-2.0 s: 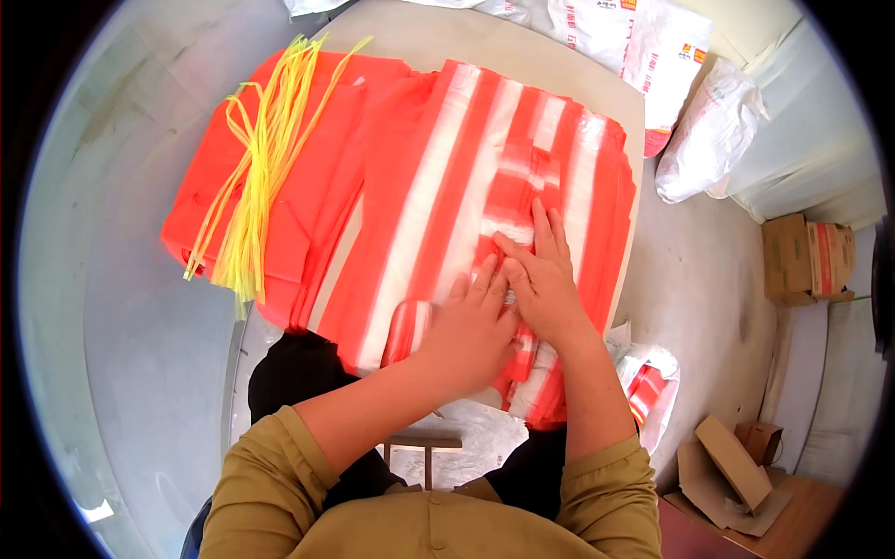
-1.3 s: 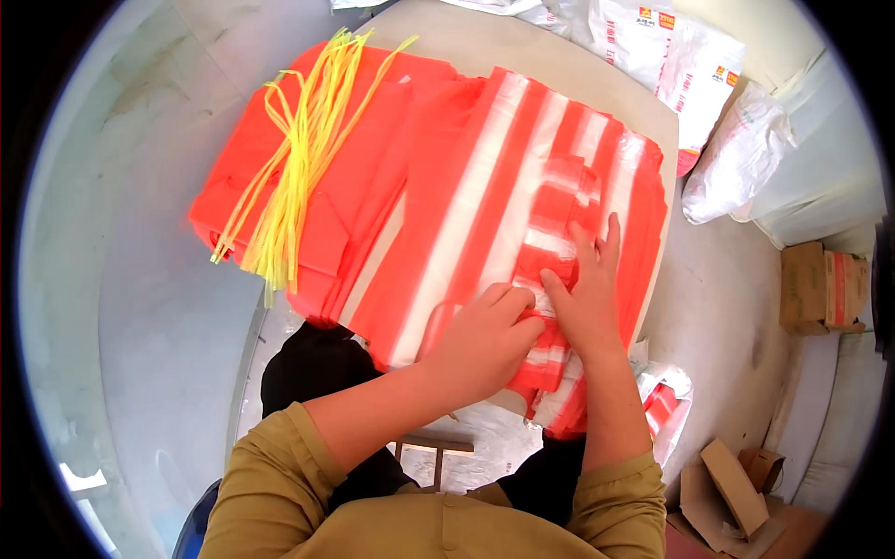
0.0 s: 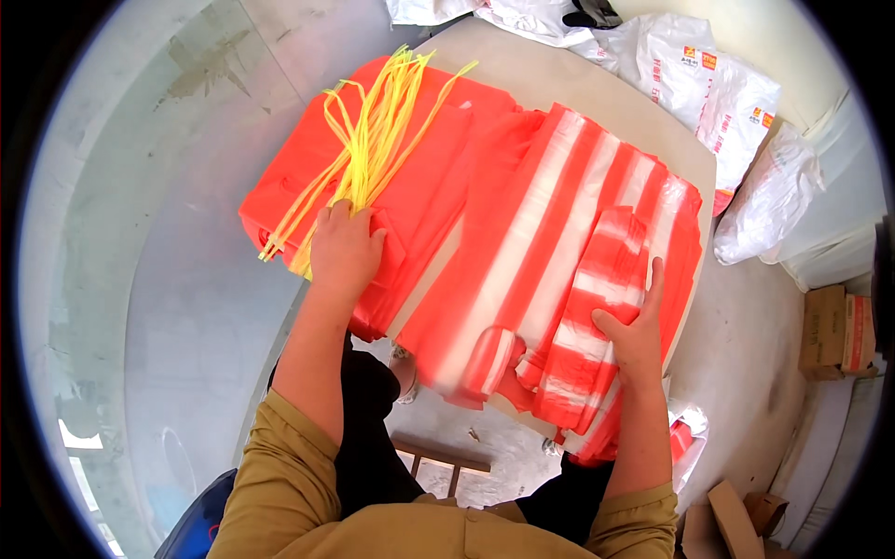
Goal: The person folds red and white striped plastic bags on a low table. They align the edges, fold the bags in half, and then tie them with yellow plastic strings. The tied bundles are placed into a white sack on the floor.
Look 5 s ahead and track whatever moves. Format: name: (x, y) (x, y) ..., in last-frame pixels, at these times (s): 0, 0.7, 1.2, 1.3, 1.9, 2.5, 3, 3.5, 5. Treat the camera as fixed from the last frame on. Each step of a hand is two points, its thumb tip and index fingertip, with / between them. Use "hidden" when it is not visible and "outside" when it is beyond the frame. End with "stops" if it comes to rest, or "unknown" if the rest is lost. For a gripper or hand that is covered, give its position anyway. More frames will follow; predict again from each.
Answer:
folded bundle of red and white striped bags: (593, 313) (602, 313) (640, 319) (612, 320) (610, 322) (618, 328) (618, 331) (621, 330) (624, 326)
yellow plastic string: hidden (377, 186) (490, 220) (512, 236) (565, 257) (581, 284) (559, 286) (598, 297) (598, 297)
left hand: (379, 233)/(364, 211) (388, 211)/(394, 206) (572, 291)/(577, 283) (582, 293)/(591, 301) (604, 331)/(602, 305) (593, 334)/(595, 278) (582, 340)/(588, 313) (580, 386)/(596, 324) (592, 422)/(609, 367)
right hand: (600, 311)/(650, 258) (611, 309)/(655, 260) (650, 309)/(693, 255) (621, 314)/(674, 255) (643, 328)/(642, 304) (667, 365)/(667, 366) (675, 371)/(673, 373) (656, 315)/(667, 291) (655, 231)/(662, 217)

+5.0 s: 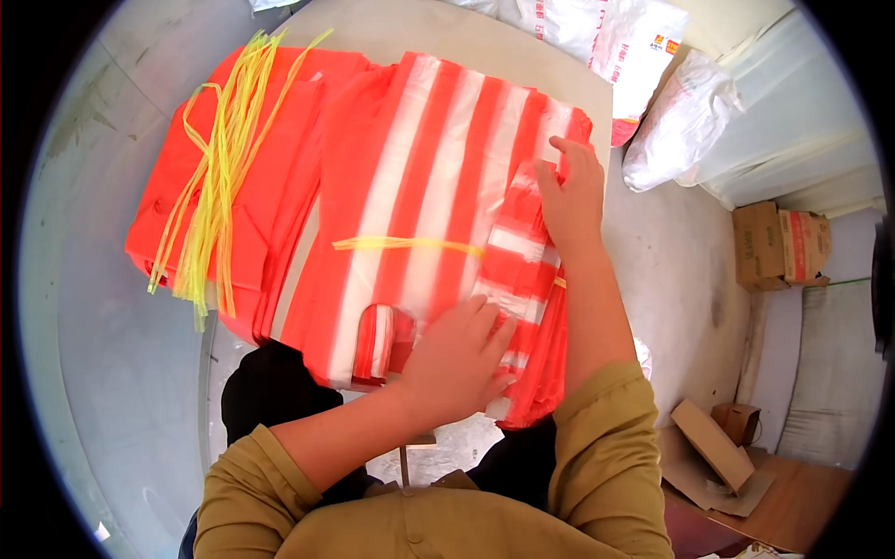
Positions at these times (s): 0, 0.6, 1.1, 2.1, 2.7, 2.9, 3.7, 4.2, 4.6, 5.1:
folded bundle of red and white striped bags: (515, 275) (512, 282) (516, 280) (515, 305) stops
yellow plastic string: (468, 249) (468, 249) (468, 249) (480, 257) (563, 289) (560, 259) (490, 258) (527, 292) (515, 277) (528, 288)
left hand: (506, 383)/(509, 322) (491, 367)/(495, 320) (479, 342)/(482, 301) (439, 261)/(446, 246) (469, 286)/(479, 280) (484, 289)/(496, 284) (505, 286)/(500, 282) (507, 286)/(500, 282) (469, 266)/(463, 259) (489, 290)/(456, 305)
right hand: (537, 166)/(543, 150) (504, 270)/(495, 246) (511, 250)/(501, 227) (573, 295)/(573, 289) (565, 290)/(545, 288) (557, 280)/(544, 267) (524, 293)/(518, 280) (518, 296)/(521, 286) (539, 287)/(540, 280) (558, 282)/(559, 287)

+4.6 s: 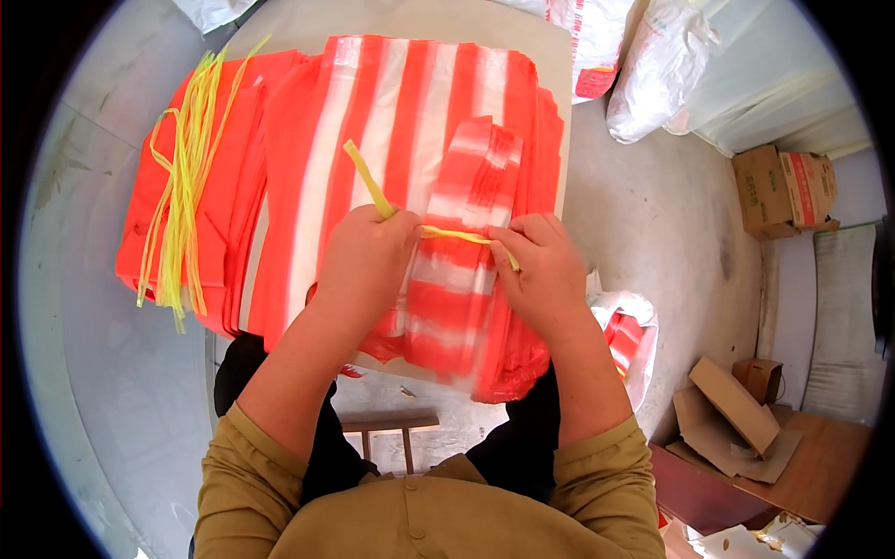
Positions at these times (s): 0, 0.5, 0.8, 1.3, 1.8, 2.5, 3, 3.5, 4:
yellow plastic string: (454, 235) (468, 245) (465, 247) (451, 247) (444, 239) (487, 247) (455, 242) stops
left hand: (413, 232)/(408, 226) (436, 254)/(404, 274) (424, 242)/(398, 262) (432, 232)/(415, 243) (445, 261)/(435, 260) (446, 257)/(453, 240) (444, 246)/(440, 248) (443, 255)/(441, 246) (440, 252)/(439, 243)
right hand: (493, 245)/(494, 236) (515, 237)/(520, 243) (510, 250)/(514, 258) (469, 245)/(481, 266) (453, 260)/(471, 266) (462, 248)/(462, 256) (460, 259)/(461, 243) (464, 248)/(458, 230) (459, 258)/(452, 242)

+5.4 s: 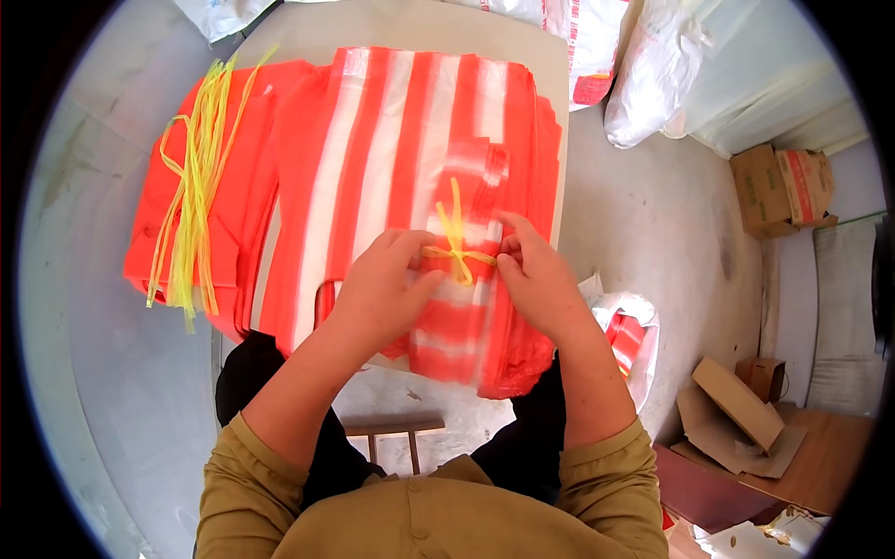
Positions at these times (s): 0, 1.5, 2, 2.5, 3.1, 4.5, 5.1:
folded bundle of red and white striped bags: (461, 263) (490, 256) (493, 255) (496, 257) (499, 256) (706, 315) (611, 368)
yellow plastic string: (457, 253) (484, 240) (484, 242) (485, 244) (487, 243) (703, 307) (603, 362)
left hand: (430, 274)/(427, 240) (470, 288)/(452, 245) (469, 285)/(452, 248) (477, 286)/(468, 253) (482, 303)/(477, 268) (433, 274)/(442, 249) (414, 247)/(423, 230)
right hand: (502, 257)/(500, 220) (521, 239)/(520, 223) (516, 248)/(515, 241) (519, 241)/(533, 219) (521, 238)/(517, 213) (694, 339)/(720, 305) (595, 385)/(611, 369)

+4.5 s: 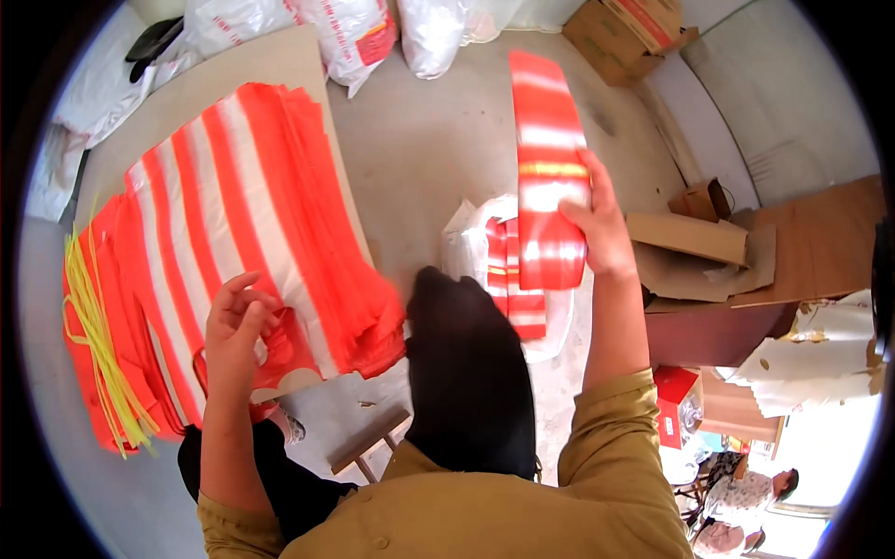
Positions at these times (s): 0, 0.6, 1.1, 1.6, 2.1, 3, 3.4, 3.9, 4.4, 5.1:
folded bundle of red and white striped bags: (550, 175) (516, 277) (523, 272) (512, 250) stops
yellow plastic string: (552, 169) (512, 275) (524, 273) (529, 273) (529, 273) (529, 273) (529, 273) (529, 273) hidden hidden
sheaf of flat red and white striped bags: (231, 238) (231, 238) (231, 238) (231, 238) (231, 238) (231, 238) (231, 238) (231, 238) (231, 238) (213, 248)
left hand: (256, 303)/(256, 277) (234, 291)/(238, 272) (232, 293)/(238, 273) (235, 295)/(242, 278) (239, 295)/(248, 278) (232, 292)/(243, 277) (235, 293)/(245, 284) (246, 302)/(252, 291) (197, 298)/(207, 274) (181, 313)/(192, 300)
right hand: (556, 205)/(570, 157) (517, 301)/(527, 277) (505, 308)/(515, 290) (491, 310)/(485, 294) (486, 327)/(482, 320) (496, 272)/(499, 250) (486, 274)/(482, 238) (480, 261)/(488, 236) (492, 259)/(494, 247) (285, 325)/(258, 324)

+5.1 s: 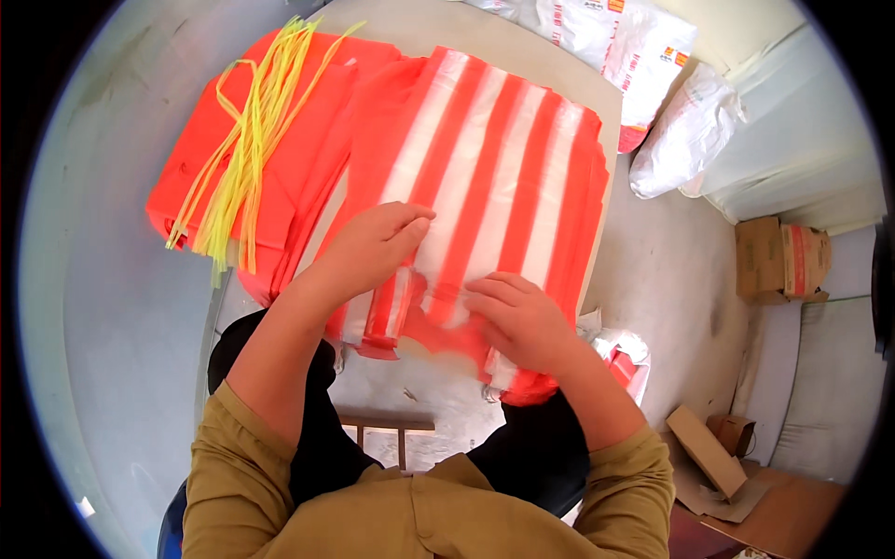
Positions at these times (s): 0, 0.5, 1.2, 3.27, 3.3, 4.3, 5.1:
left hand: (424, 223)/(428, 218) (428, 271)/(445, 260) (451, 280)/(456, 262) (431, 247)/(458, 229) (434, 246)/(461, 230) (442, 247)/(448, 239) (439, 274)/(450, 263)
right hand: (494, 317)/(480, 299) (470, 315)/(463, 304) (486, 274)/(482, 259) (461, 308)/(454, 304) (461, 308)/(454, 303) (582, 260)/(588, 239) (575, 319)/(533, 302)

